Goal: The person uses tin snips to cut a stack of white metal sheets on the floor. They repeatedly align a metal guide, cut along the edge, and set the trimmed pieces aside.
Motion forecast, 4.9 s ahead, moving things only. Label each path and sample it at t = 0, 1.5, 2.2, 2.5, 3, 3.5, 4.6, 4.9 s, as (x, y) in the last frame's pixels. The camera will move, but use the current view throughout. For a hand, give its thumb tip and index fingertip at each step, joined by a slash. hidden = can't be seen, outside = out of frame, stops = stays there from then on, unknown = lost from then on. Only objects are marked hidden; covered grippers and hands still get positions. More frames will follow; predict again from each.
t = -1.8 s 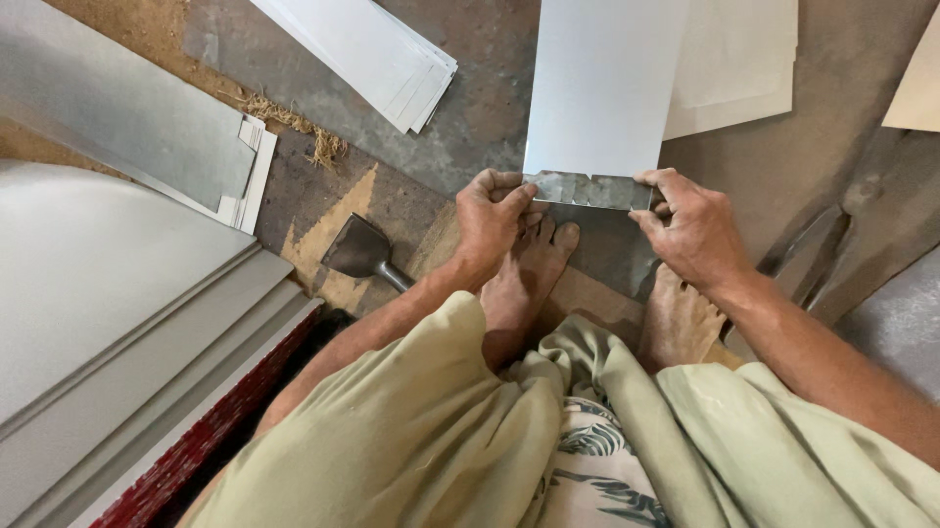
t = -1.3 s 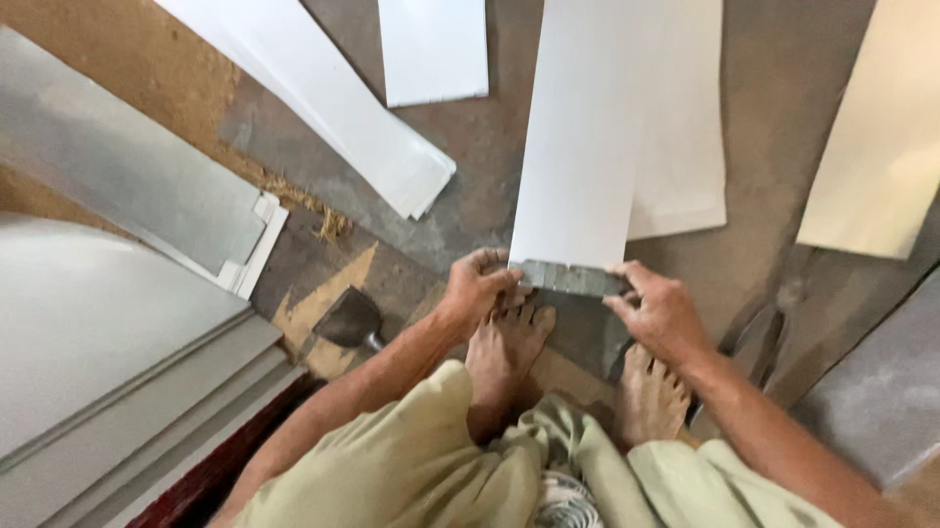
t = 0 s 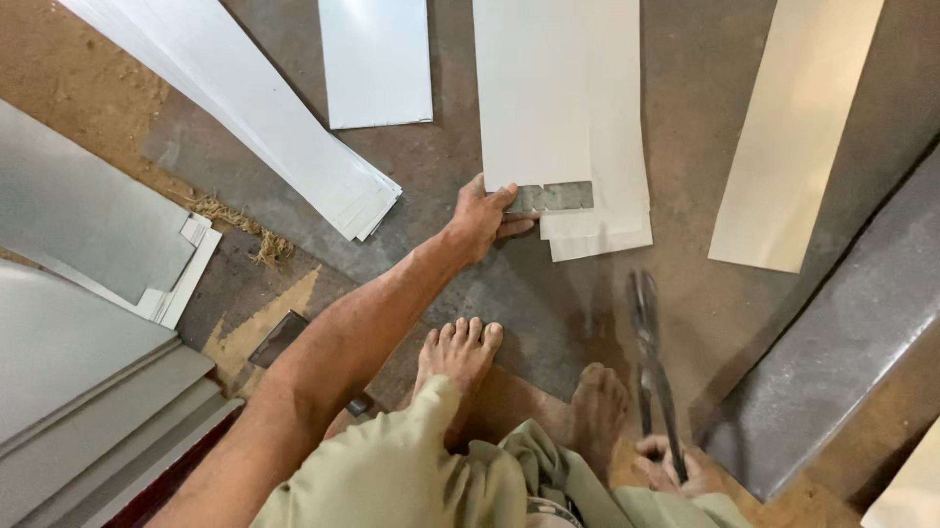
notched gray metal guide strip: (548, 197) (563, 224) (585, 226) (583, 227) (588, 225) (595, 226) (605, 233) (603, 233)
large dark tin snips: (649, 352) (607, 300) (594, 288) (591, 290) (591, 296) (590, 290) (584, 300) (581, 300)
long white metal sheet: (533, 91) (546, 128) (560, 140) (560, 145) (564, 147) (568, 152) (582, 162) (583, 163)
left hand: (512, 186)/(514, 178) (532, 215)/(530, 207) (547, 219)/(546, 212) (547, 219)/(547, 212) (552, 220)/(550, 214) (555, 222)/(553, 217) (554, 245)/(553, 252) (554, 245)/(555, 251)
right hand: (642, 450)/(652, 440) (624, 414)/(612, 365) (604, 403)/(594, 363) (596, 400)/(590, 381) (602, 415)/(591, 361) (602, 408)/(589, 365) (604, 417)/(595, 369) (604, 413)/(596, 399)

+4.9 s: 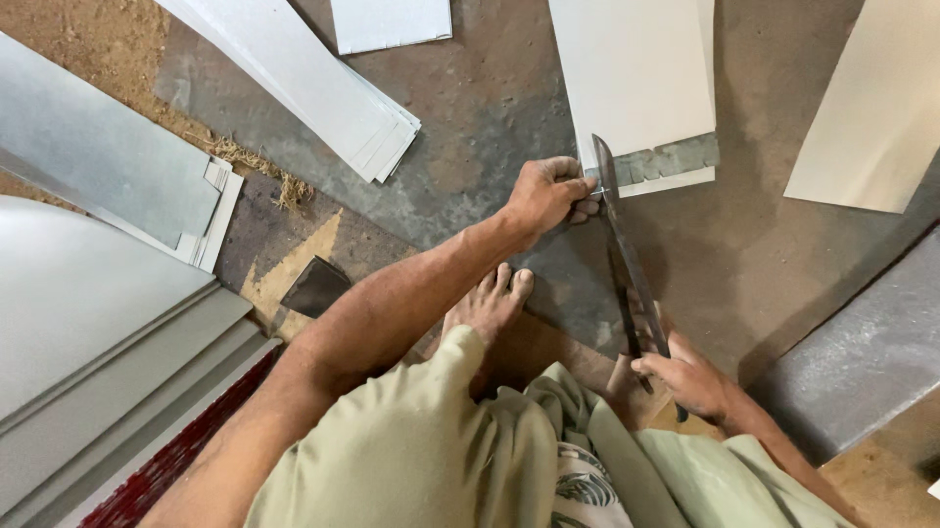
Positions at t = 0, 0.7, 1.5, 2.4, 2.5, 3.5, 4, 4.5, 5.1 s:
notched gray metal guide strip: (652, 163) (673, 271) hidden (655, 232) (657, 239) (563, 242) (556, 236) stops
large dark tin snips: (620, 242) (636, 376) stops
long white metal sheet: (632, 76) (613, 33) outside (600, 128) (595, 137) (593, 150) (579, 148) (574, 157) (580, 149)
left hand: (592, 178)/(593, 186) (624, 272)/(621, 283) (527, 157)/(519, 146) (515, 243)/(509, 201) (516, 242)/(514, 199) (504, 225)/(519, 227) (496, 227)/(493, 219) stops
right hand: (640, 362)/(632, 346) (706, 298)/(703, 256) (918, 165)/outside (627, 253)/(634, 248) (628, 260)/(633, 244) (584, 267)/(579, 224) (593, 272)/(615, 223) (599, 268)/(606, 234) (600, 268)/(606, 234)

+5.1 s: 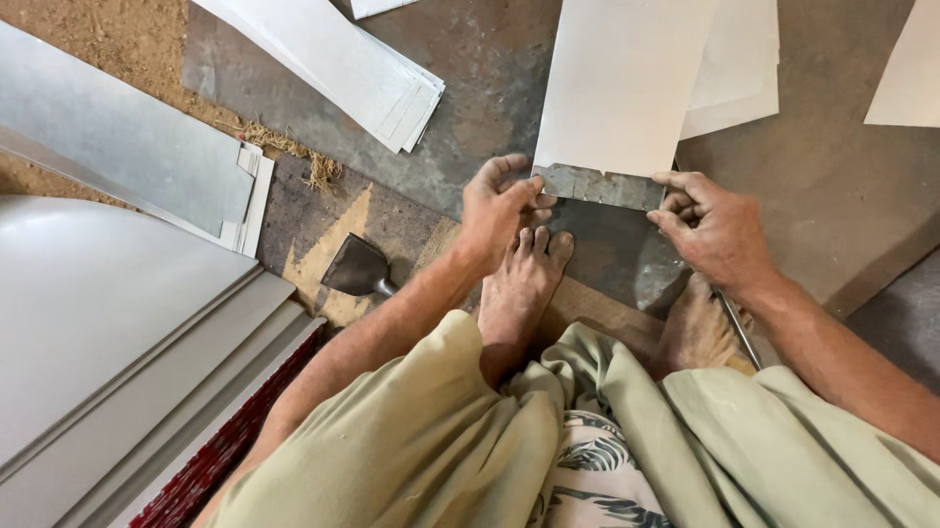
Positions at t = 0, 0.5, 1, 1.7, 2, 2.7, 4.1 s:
notched gray metal guide strip: (596, 186) (598, 172) (637, 107) (697, 144) (696, 147) (699, 148) (706, 149)
large dark tin snips: (726, 308) (726, 308) (729, 243) (816, 224) (840, 216) (842, 206) (820, 231)
long white metal sheet: (624, 85) (616, 66) outside (684, 15) (683, 25) (686, 36) outside
left hand: (536, 179)/(534, 169) (563, 149)/(565, 136) (597, 88)/(600, 79) (655, 137)/(652, 128) (655, 138)/(654, 130) (657, 138)/(654, 130) (661, 141)/(666, 135)
right hand: (652, 216)/(657, 178) (738, 241)/(741, 218) (743, 351)/(748, 335) (731, 372)/(727, 342) (735, 369)/(728, 345) (741, 371)/(730, 346) (715, 329)/(729, 306)

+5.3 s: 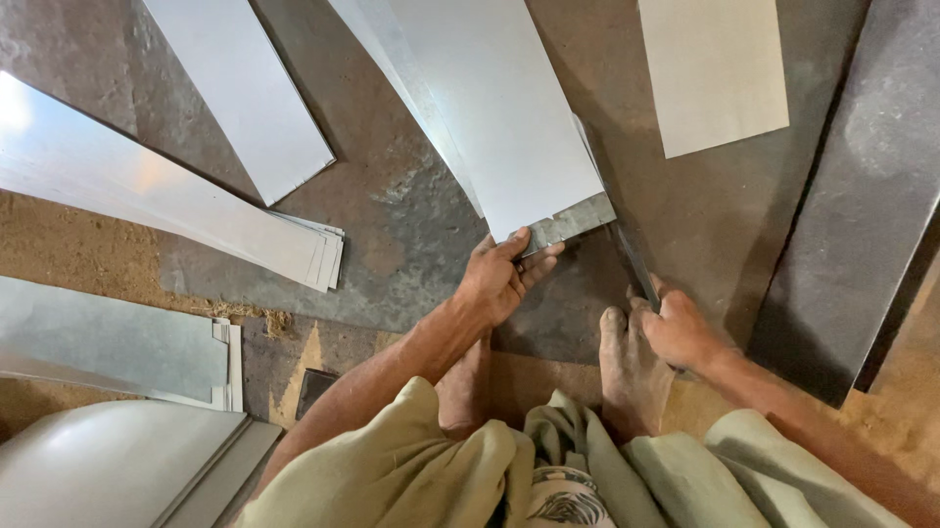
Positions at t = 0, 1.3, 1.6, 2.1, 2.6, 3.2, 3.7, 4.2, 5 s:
notched gray metal guide strip: (561, 224) (575, 245) (573, 247) (491, 167) (490, 193) (488, 196) (496, 187) (511, 184) (514, 182)
large dark tin snips: (626, 242) (623, 206) (616, 198) (608, 232) (570, 236) (568, 231) (569, 250) (554, 236) (555, 248)
long white metal sheet: (496, 106) (510, 110) (505, 106) (437, 76) (443, 114) (441, 122) (447, 121) (464, 121) (465, 117)
left hand: (519, 230)/(527, 225) (526, 250)/(539, 243) (526, 249)/(539, 244) (447, 174)/(451, 164) (458, 194)/(461, 187) (457, 199)/(460, 190) (462, 195)/(464, 188) (477, 191)/(479, 185) (484, 191)/(486, 191)
right hand: (639, 306)/(636, 291) (627, 272)/(620, 278) (621, 258)/(618, 249) (629, 329)/(641, 326) (605, 338)/(594, 282) (600, 337)/(593, 291) (608, 361)/(592, 296) (594, 347)/(574, 301) (595, 352)/(571, 314)

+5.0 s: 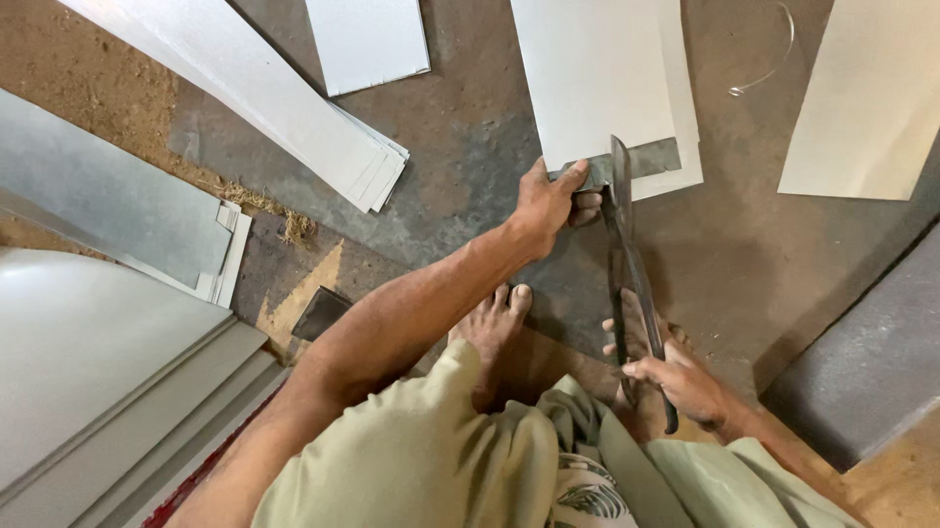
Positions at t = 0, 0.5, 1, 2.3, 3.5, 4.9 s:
notched gray metal guide strip: (617, 166) (629, 165) (628, 167) (648, 165) (639, 278) (715, 148)
large dark tin snips: (624, 246) (623, 238) (622, 239) (620, 251) (626, 291) (626, 291)
long white metal sheet: (595, 76) (599, 81) (603, 83) (610, 48) outside (357, 34)
left hand: (583, 164)/(579, 164) (587, 165)/(585, 166) (561, 177)/(563, 186) (586, 178)/(585, 186) (499, 137)/(500, 133) (555, 176)/(556, 164)
right hand: (636, 362)/(618, 317) (635, 356)/(621, 319) (635, 354)/(631, 288) (646, 360)/(634, 318) (638, 289)/(636, 260) (693, 166)/(699, 142)

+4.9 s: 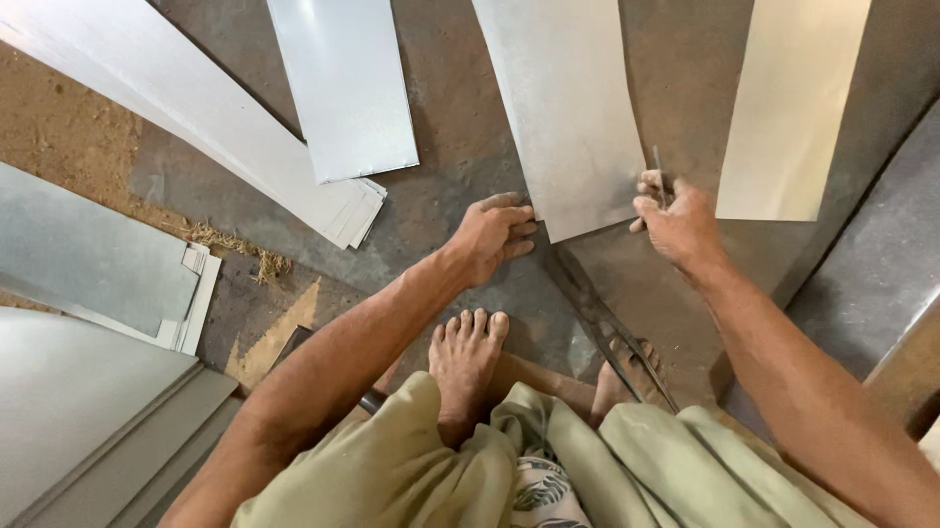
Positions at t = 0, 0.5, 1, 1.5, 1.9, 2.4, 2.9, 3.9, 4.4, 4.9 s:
notched gray metal guide strip: (660, 182) (675, 192) (708, 137) (659, 157) (657, 150) (653, 154) (614, 169) (577, 214) (502, 222) (520, 210)
long white metal sheet: (566, 110) (559, 105) (527, 82) (513, 102) (520, 106) (527, 108) (518, 126) (528, 144) (523, 133) (518, 144)
left hand: (525, 209)/(524, 198) (523, 196)/(522, 200) (487, 127)/(496, 133) (503, 172)/(507, 169) (509, 170)/(512, 176) (508, 166)/(513, 175) (482, 197)/(465, 158) (488, 225)/(471, 179) (472, 223)/(470, 220) (441, 210)/(460, 222)
right hand: (643, 198)/(646, 177) (648, 187)/(653, 180) (671, 150)/(665, 136) (639, 183)/(639, 149) (637, 180)/(635, 145) (633, 182)/(634, 153) (591, 191)/(592, 179) (572, 241)/(586, 194) (523, 240)/(502, 205) (548, 220)/(543, 211)

